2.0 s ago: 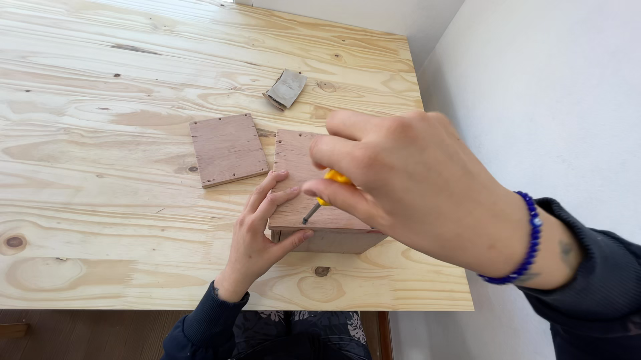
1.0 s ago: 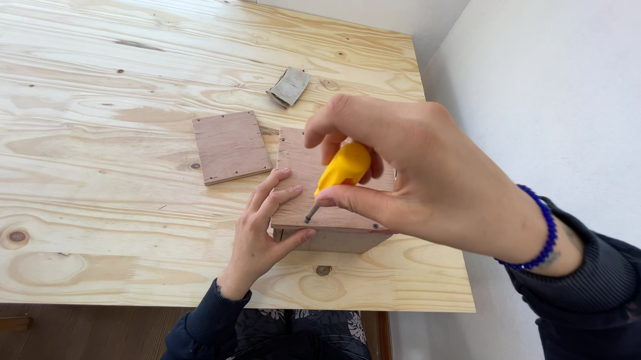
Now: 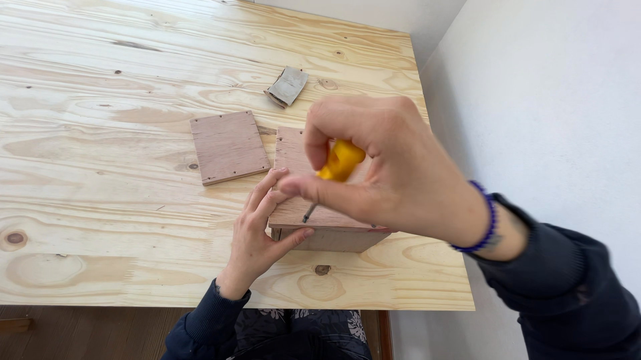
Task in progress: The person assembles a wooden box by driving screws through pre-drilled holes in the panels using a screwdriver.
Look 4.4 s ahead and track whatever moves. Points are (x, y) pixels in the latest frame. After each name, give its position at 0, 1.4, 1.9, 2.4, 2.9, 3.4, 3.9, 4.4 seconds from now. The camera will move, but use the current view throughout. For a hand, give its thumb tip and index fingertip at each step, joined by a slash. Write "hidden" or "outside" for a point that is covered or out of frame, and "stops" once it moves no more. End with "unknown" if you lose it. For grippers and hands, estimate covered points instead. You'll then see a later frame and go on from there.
yellow-handled screwdriver: (335, 168) (335, 161) (332, 159) (337, 165) (337, 164) (337, 162) (336, 154) (338, 141)
left hand: (312, 228)/(296, 194) (311, 229)/(298, 192) (311, 229)/(298, 192) (311, 230)/(297, 191) (311, 230)/(298, 192) (311, 230)/(297, 192) (308, 224)/(306, 200) (308, 215)/(311, 218)
right hand: (281, 182)/(328, 170) (289, 170)/(350, 107) (348, 157)/(343, 116) (327, 170)/(357, 126) (319, 168)/(356, 123) (320, 165)/(352, 118) (316, 161)/(353, 117) (355, 145)/(361, 102)

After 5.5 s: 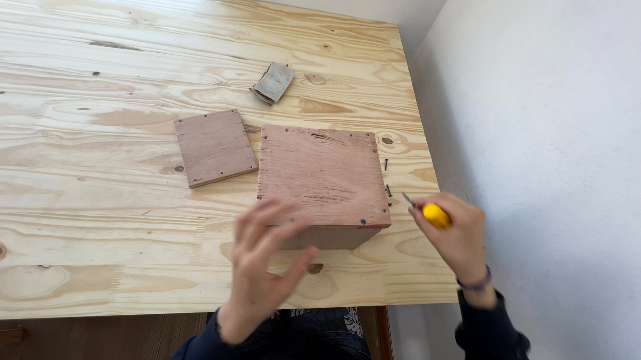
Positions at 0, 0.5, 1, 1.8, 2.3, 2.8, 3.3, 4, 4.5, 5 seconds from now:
yellow-handled screwdriver: (431, 212) (405, 196) (404, 240) (436, 209) (405, 181) (402, 178) (388, 171) (380, 171) (383, 181) (386, 175)
wooden box: (322, 184) (323, 184) (314, 184) (299, 179) stops
dark metal screw: (363, 221) (363, 221) (363, 221) (363, 221) (363, 221) (330, 218) (329, 218) (331, 222) stops
left hand: (316, 246)/(310, 221) (287, 231)/(253, 185) (278, 232)/(242, 190) (333, 224)/(331, 206) stops
right hand: (409, 210)/(413, 205) (397, 199)/(402, 199) (373, 247)/(377, 199) (457, 211)/(446, 195) (422, 176)/(412, 166) (418, 173)/(407, 164) (398, 163)/(404, 148) (371, 144)/(405, 148) (397, 183)/(392, 188) (374, 177)/(419, 171)

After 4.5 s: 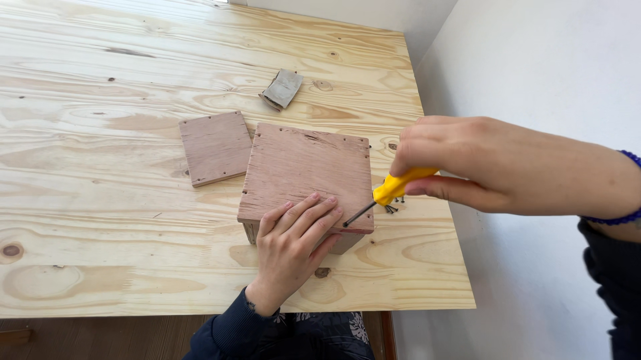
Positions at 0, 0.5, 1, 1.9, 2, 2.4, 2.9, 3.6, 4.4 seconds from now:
yellow-handled screwdriver: (396, 185) (398, 180) (388, 169) (374, 162) (374, 165) (383, 164) (393, 163) (393, 172) (395, 174)
right hand: (409, 188)/(404, 192) (385, 181)/(430, 176) (376, 186)/(390, 159) (362, 159)/(369, 152) (364, 150)/(369, 148) (356, 150)/(374, 156) (397, 138)/(403, 124) (378, 181)/(408, 138) (379, 190)/(419, 152)

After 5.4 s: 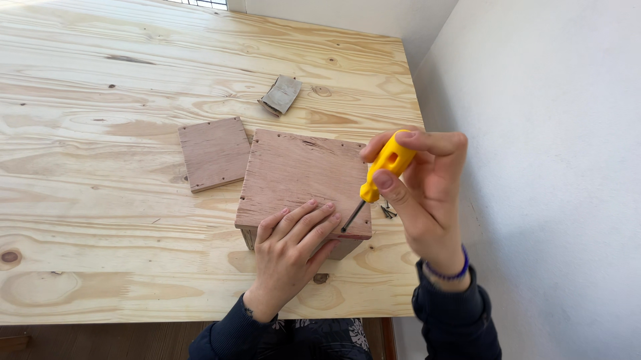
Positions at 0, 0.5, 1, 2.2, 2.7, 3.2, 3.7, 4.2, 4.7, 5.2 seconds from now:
yellow-handled screwdriver: (385, 171) (383, 181) (405, 188) (394, 195) (396, 190) (404, 184) (392, 181) (412, 205) (386, 172) (389, 198)
right hand: (378, 172)/(406, 146) (414, 155)/(400, 179) (410, 164)/(406, 203) (393, 153)/(389, 212) (445, 159)/(395, 175) (445, 131)/(407, 172) (429, 134)/(360, 144) (452, 148)/(402, 214) (353, 153)/(404, 156) (394, 173)/(374, 175)

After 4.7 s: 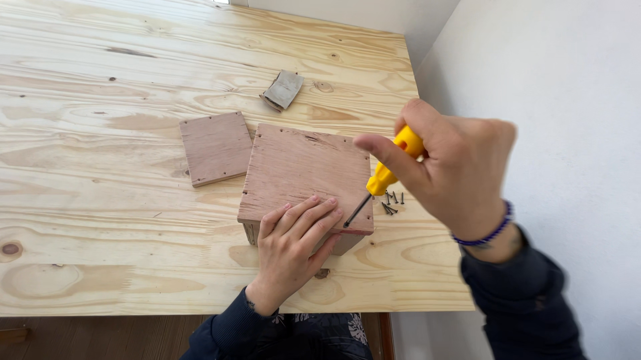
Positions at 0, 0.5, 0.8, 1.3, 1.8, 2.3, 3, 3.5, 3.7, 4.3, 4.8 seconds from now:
yellow-handled screwdriver: (391, 166) (393, 192) (387, 175) (390, 184) (384, 182) (392, 177) (391, 188) (376, 199) (374, 187) (392, 162) (394, 176)
left hand: (338, 228)/(341, 212) (337, 226)/(339, 211) (338, 229)/(340, 212) (342, 229)/(338, 186) (397, 211)/(391, 197) (394, 199)/(403, 201) (401, 204)/(399, 211) (391, 207)/(393, 220) (384, 190)/(398, 197) (391, 190)/(399, 186) (401, 212)/(391, 183)
right hand: (357, 146)/(409, 149) (399, 166)/(378, 168) (358, 148)/(403, 150) (368, 161)/(428, 164) (363, 171)/(418, 170) (383, 184)/(390, 184) (457, 127)/(476, 152) (409, 153)/(438, 173) (413, 129)/(429, 163) (381, 154)/(390, 148) (369, 173)/(425, 161)

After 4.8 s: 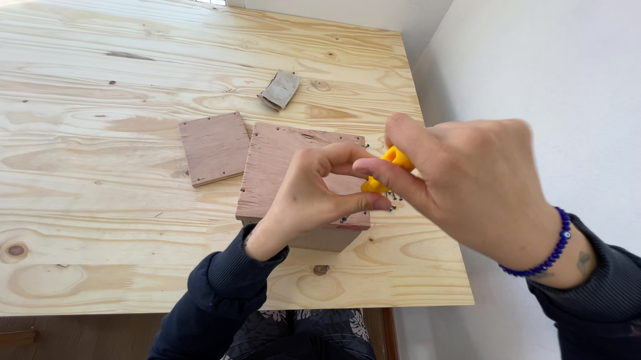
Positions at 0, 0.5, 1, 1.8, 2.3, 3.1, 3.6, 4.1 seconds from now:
yellow-handled screwdriver: (386, 172) (387, 178) (393, 179) (391, 178) (386, 167) (388, 170) (402, 170) (472, 229)
left hand: (394, 206)/(384, 179) (377, 193)/(388, 178) (379, 198)/(400, 172) (382, 199)/(397, 186) (384, 187)/(389, 165) (384, 212)/(386, 157) (350, 227)/(343, 222) (352, 220)/(332, 218)
right hand: (361, 169)/(415, 156) (396, 185)/(384, 174) (394, 181)/(403, 171) (408, 187)/(397, 183) (404, 177)/(388, 170) (355, 194)/(382, 157) (396, 179)/(400, 154) (438, 230)/(446, 229)

